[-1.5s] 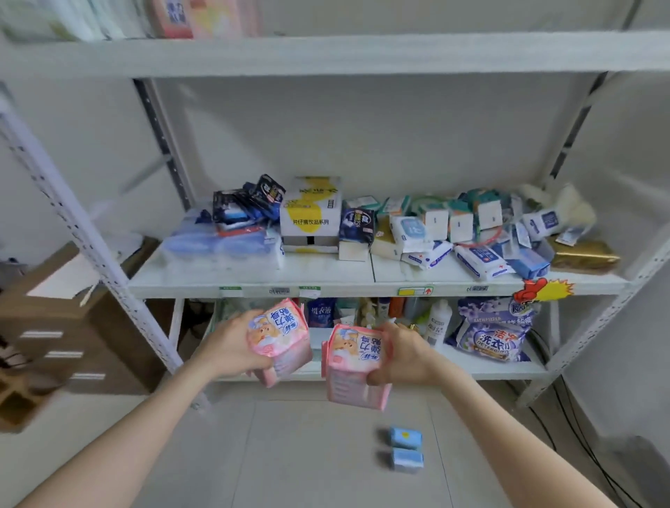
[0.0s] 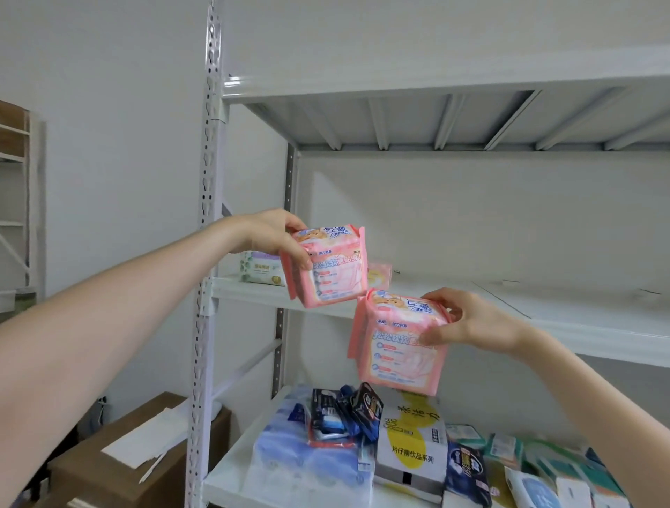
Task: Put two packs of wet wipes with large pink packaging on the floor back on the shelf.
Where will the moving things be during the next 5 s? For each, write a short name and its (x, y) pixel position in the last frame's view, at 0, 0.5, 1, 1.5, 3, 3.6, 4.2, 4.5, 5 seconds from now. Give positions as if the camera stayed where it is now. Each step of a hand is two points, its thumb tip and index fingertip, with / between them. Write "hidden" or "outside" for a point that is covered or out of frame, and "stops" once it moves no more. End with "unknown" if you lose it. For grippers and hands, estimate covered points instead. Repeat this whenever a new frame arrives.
large pink wipes pack: (328, 265) (326, 233) (341, 230) (336, 245) (331, 248) (332, 248) (332, 248) (332, 248) hidden
large pink wipes pack: (401, 342) (346, 284) (342, 263) (335, 268) (319, 268) stops
small pale pink box: (379, 277) (379, 277) (379, 277) (379, 277) (379, 277) (367, 276) (374, 276) (373, 276) (366, 275)
left hand: (308, 267)/(313, 245) (311, 229)/(315, 222) (329, 229)/(332, 222) (323, 247)/(328, 242) (312, 253)/(324, 255) (309, 253)/(329, 251) (311, 255)/(327, 253) (312, 257)/(323, 249) (321, 269)/(324, 238)
right hand: (422, 344)/(415, 308) (365, 283)/(366, 267) (358, 260)/(361, 250) (348, 267)/(352, 256) (330, 262)/(340, 250) (372, 273)/(376, 262) (383, 272)/(382, 262) (382, 268)/(386, 259) (379, 285)/(388, 264)

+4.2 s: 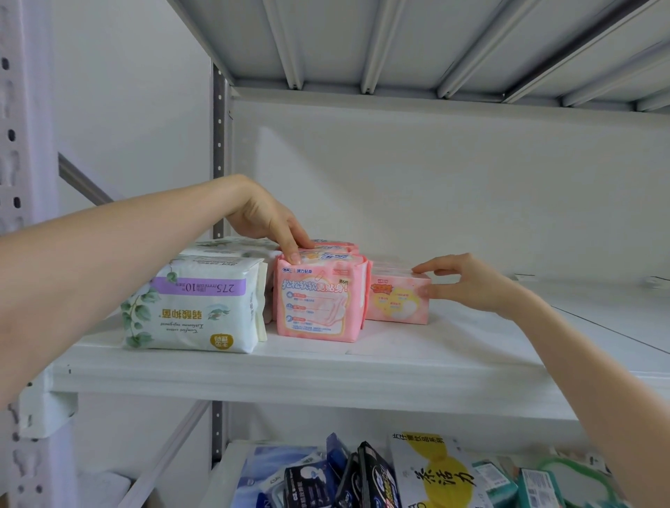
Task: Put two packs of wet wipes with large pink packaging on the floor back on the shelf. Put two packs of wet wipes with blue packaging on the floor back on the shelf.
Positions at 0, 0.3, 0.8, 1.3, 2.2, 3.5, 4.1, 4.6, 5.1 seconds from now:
left hand: (300, 276)/(311, 258) (298, 278)/(306, 252) (339, 315)/(333, 237) outside unknown
right hand: (418, 290)/(411, 271) (419, 283)/(417, 265) (460, 336)/(466, 287) outside unknown

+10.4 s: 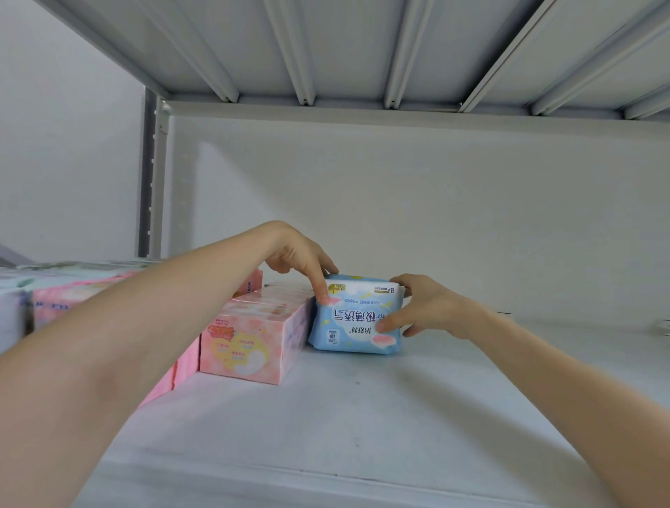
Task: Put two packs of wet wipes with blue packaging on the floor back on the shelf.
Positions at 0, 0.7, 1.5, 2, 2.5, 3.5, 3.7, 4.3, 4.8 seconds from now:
white and green floral wipes pack: (10, 319) (10, 319) (10, 319) (10, 319) (10, 319) (10, 319) outside outside outside
left hand: (323, 306)/(331, 276) (322, 314)/(333, 273) (337, 290)/(325, 254) (267, 353)/(270, 294) outside outside outside outside outside
right hand: (377, 330)/(382, 293) (373, 331)/(383, 284) (384, 319)/(399, 265) (384, 359)/(405, 301) outside/(268, 424) outside outside/(19, 246) outside/(39, 265) outside/(36, 270)

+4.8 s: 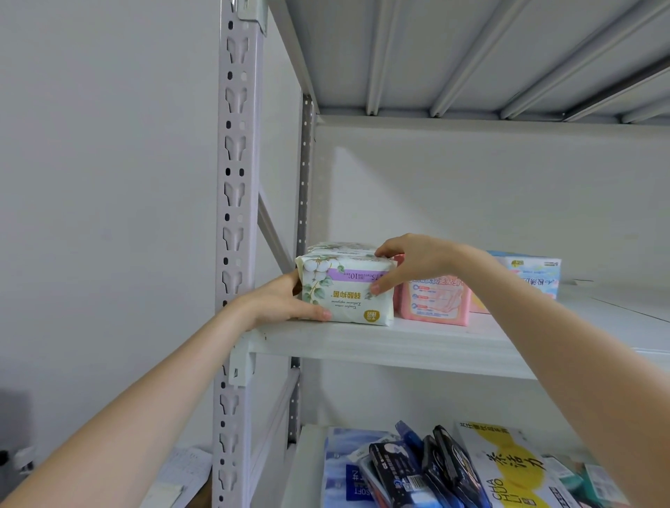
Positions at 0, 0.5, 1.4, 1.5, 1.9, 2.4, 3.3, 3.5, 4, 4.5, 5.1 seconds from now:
white and green floral wipes pack: (347, 290) (348, 288) (362, 289) stops
left hand: (331, 317)/(329, 276) (350, 316)/(316, 224) (426, 286)/(412, 245) (427, 282)/(413, 249) (424, 286)/(410, 253) (425, 287)/(418, 267) (484, 297)/(458, 276) (484, 292)/(466, 269) (485, 298)/(459, 281) (480, 297)/(460, 284) (453, 281)/(428, 241)
right hand: (368, 285)/(372, 250) (446, 272)/(453, 233) (464, 293)/(461, 265) (459, 293)/(453, 265) (453, 290)/(446, 258) (467, 297)/(461, 262) (527, 310)/(522, 276) (509, 308)/(507, 292) (508, 306)/(497, 294) (508, 306)/(495, 293) (504, 278)/(496, 239)

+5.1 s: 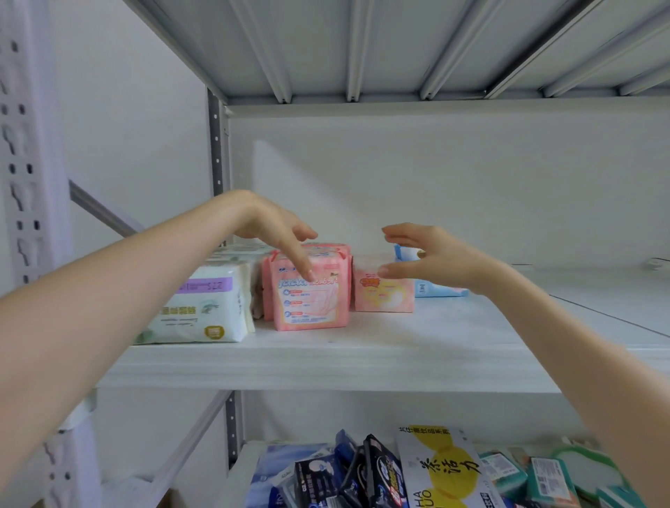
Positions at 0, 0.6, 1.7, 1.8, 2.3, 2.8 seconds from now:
large pink wipes pack: (310, 294) (302, 292) (370, 281) stops
left hand: (314, 282)/(314, 236) (276, 287)/(288, 248) (429, 258)/(398, 221) (432, 257)/(400, 221) (421, 268)/(396, 236) (417, 266)/(399, 252)
right hand: (378, 273)/(381, 229) (321, 290)/(329, 248) (499, 267)/(501, 229) (495, 264)/(496, 228) (467, 277)/(456, 248) (454, 269)/(443, 257)

